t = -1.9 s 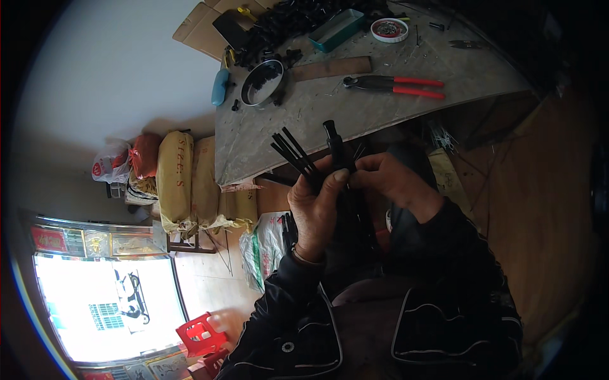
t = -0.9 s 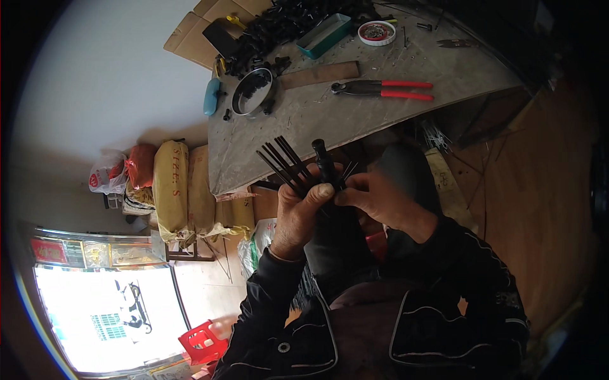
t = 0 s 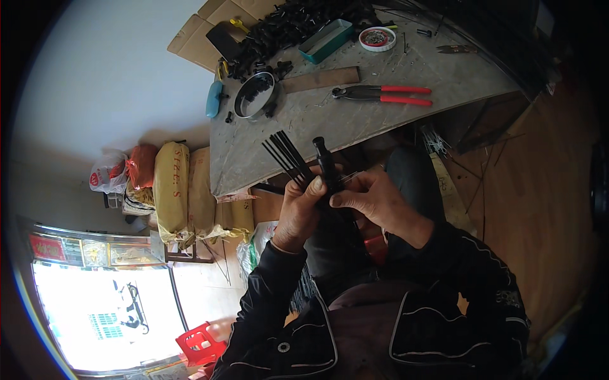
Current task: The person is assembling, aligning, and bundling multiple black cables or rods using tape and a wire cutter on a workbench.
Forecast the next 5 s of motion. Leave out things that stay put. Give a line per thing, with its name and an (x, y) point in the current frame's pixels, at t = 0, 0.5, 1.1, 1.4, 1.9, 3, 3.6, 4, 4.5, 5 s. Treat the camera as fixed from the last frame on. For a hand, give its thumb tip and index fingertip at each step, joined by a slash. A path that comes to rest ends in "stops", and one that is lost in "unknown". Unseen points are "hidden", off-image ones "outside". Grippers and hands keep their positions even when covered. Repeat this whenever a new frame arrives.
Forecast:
bundle of black rods with plastic sleeve: (326, 203) (330, 203) (336, 202) (336, 202) (339, 206) (330, 196) (329, 203) (322, 208) stops
red-handled wire cutter: (381, 94) (381, 94) (381, 94) (381, 94) (379, 93) (378, 188) (390, 216) (375, 231) (374, 227) (370, 227)
left hand: (322, 182)/(332, 169) (328, 186)/(343, 173) (313, 170)/(330, 166) (316, 168)/(329, 166) (325, 176)/(337, 164) (319, 166)/(335, 170) (316, 177)/(343, 175) (308, 182)/(337, 178) (303, 178)/(341, 182) (304, 177)/(337, 183)
right hand: (330, 203)/(346, 203) (336, 204)/(342, 186) (338, 177)/(343, 162) (351, 182)/(355, 179) (383, 95)/(393, 89) (398, 201)/(399, 185) (407, 247)/(404, 237) (403, 255)/(395, 250) (383, 228)/(381, 235) (379, 233)/(389, 247)

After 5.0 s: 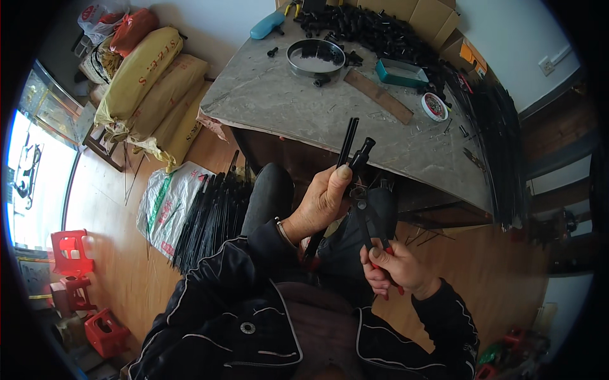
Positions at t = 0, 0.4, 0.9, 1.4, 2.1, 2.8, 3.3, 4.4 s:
bundle of black rods with plastic sleeve: (329, 198) (330, 199) (331, 196) (331, 196) (336, 203) (340, 208) stops
red-handled wire cutter: (378, 242) (391, 229) (401, 207) (394, 220) (384, 246) (399, 233) (396, 233) (390, 245)
left hand: (347, 166)/(355, 188) (352, 167)/(357, 185) (349, 165)/(353, 184) (365, 173)/(358, 182) (355, 171)/(353, 185) (358, 172)/(359, 190) (352, 170)/(358, 190) (362, 177)/(365, 193)
right hand: (371, 249)/(367, 264) (379, 249)/(388, 254) (412, 217)/(423, 201) (396, 229)/(410, 224) (381, 260)/(368, 259) (391, 248)/(396, 231) (398, 253)/(391, 241) (389, 262)/(377, 234)

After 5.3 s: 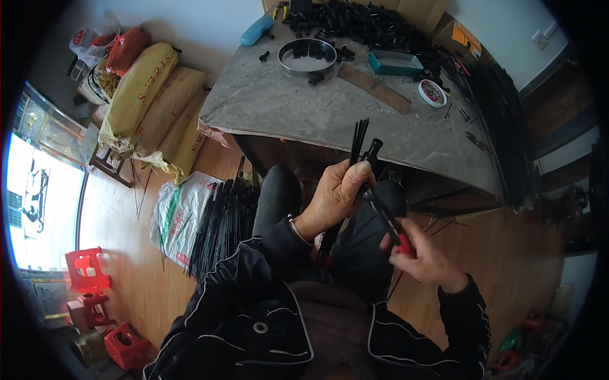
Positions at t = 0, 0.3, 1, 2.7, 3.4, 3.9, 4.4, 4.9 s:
bundle of black rods with plastic sleeve: (344, 199) (343, 198) (335, 173) (343, 198) (330, 199) (334, 195) (339, 195) (331, 190)
red-handled wire cutter: (393, 228) (387, 237) (441, 136) (393, 165) (385, 163) (385, 162) (384, 159) (387, 166)
left hand: (366, 164)/(370, 185) (368, 161)/(375, 183) (344, 130)/(357, 149) (351, 164)/(361, 168) (337, 159)/(357, 167) (338, 158)/(360, 165) (345, 160)/(360, 174) (337, 149)/(353, 145)
right hand: (388, 267)/(382, 250) (381, 243)/(374, 255) (436, 136)/(438, 132) (381, 147)/(367, 167) (369, 154)/(362, 162) (362, 150)/(360, 153) (368, 146)/(362, 154) (371, 154)/(366, 161)

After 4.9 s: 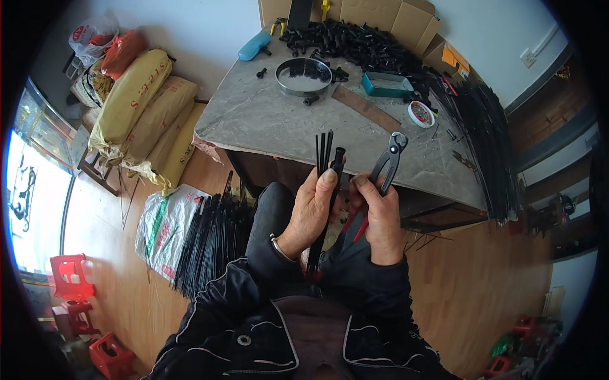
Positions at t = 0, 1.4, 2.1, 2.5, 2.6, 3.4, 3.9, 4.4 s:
bundle of black rods with plastic sleeve: (324, 209) (325, 210) (323, 212) (324, 213) (323, 212) (336, 214) stops
red-handled wire cutter: (377, 185) (368, 195) (368, 196) (373, 200) (373, 199) (388, 253) (382, 261) (382, 259)
left hand: (332, 171)/(345, 166) (335, 171)/(350, 169) (336, 172)/(351, 170) (339, 173)/(355, 178) (339, 173)/(357, 183) (355, 171)/(365, 205) (354, 172)/(364, 206) (350, 172)/(358, 203)
right hand: (362, 174)/(357, 181) (350, 185)/(346, 192) (353, 186)/(347, 193) (351, 188)/(350, 194) (351, 186)/(351, 192) (377, 250)/(366, 247) (367, 249)/(357, 258) (366, 250)/(361, 260)

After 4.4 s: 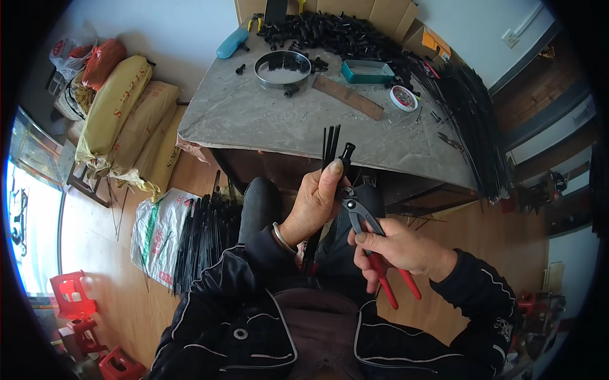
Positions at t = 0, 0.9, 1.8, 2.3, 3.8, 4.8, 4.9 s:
bundle of black rods with plastic sleeve: (322, 202) (308, 190) (374, 209) (337, 228) (320, 192) (325, 197) (325, 201)
red-handled wire cutter: (374, 245) (376, 156) (382, 146) stops
left hand: (335, 159)/(345, 191) (312, 139)/(313, 154) (307, 193)/(322, 207) (364, 192)/(361, 181) (300, 66)/(301, 69) (334, 130)/(343, 137) (334, 133)/(342, 140)
right hand: (357, 237)/(354, 248) (357, 166)/(371, 156) (422, 204)/(411, 203) (324, 211)/(331, 206) (324, 176)/(321, 171) (328, 180)/(325, 176) (328, 182)/(325, 179)

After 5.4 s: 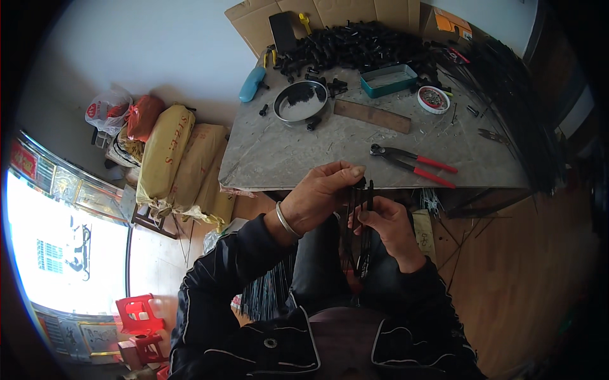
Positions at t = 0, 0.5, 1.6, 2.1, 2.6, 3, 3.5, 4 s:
left hand: (356, 167)/(358, 175) (360, 167)/(359, 171) (354, 171)/(366, 165) (350, 170)/(359, 176) (350, 173)/(362, 178) (357, 171)/(367, 173) (365, 184)/(371, 176) (364, 193)/(367, 176)

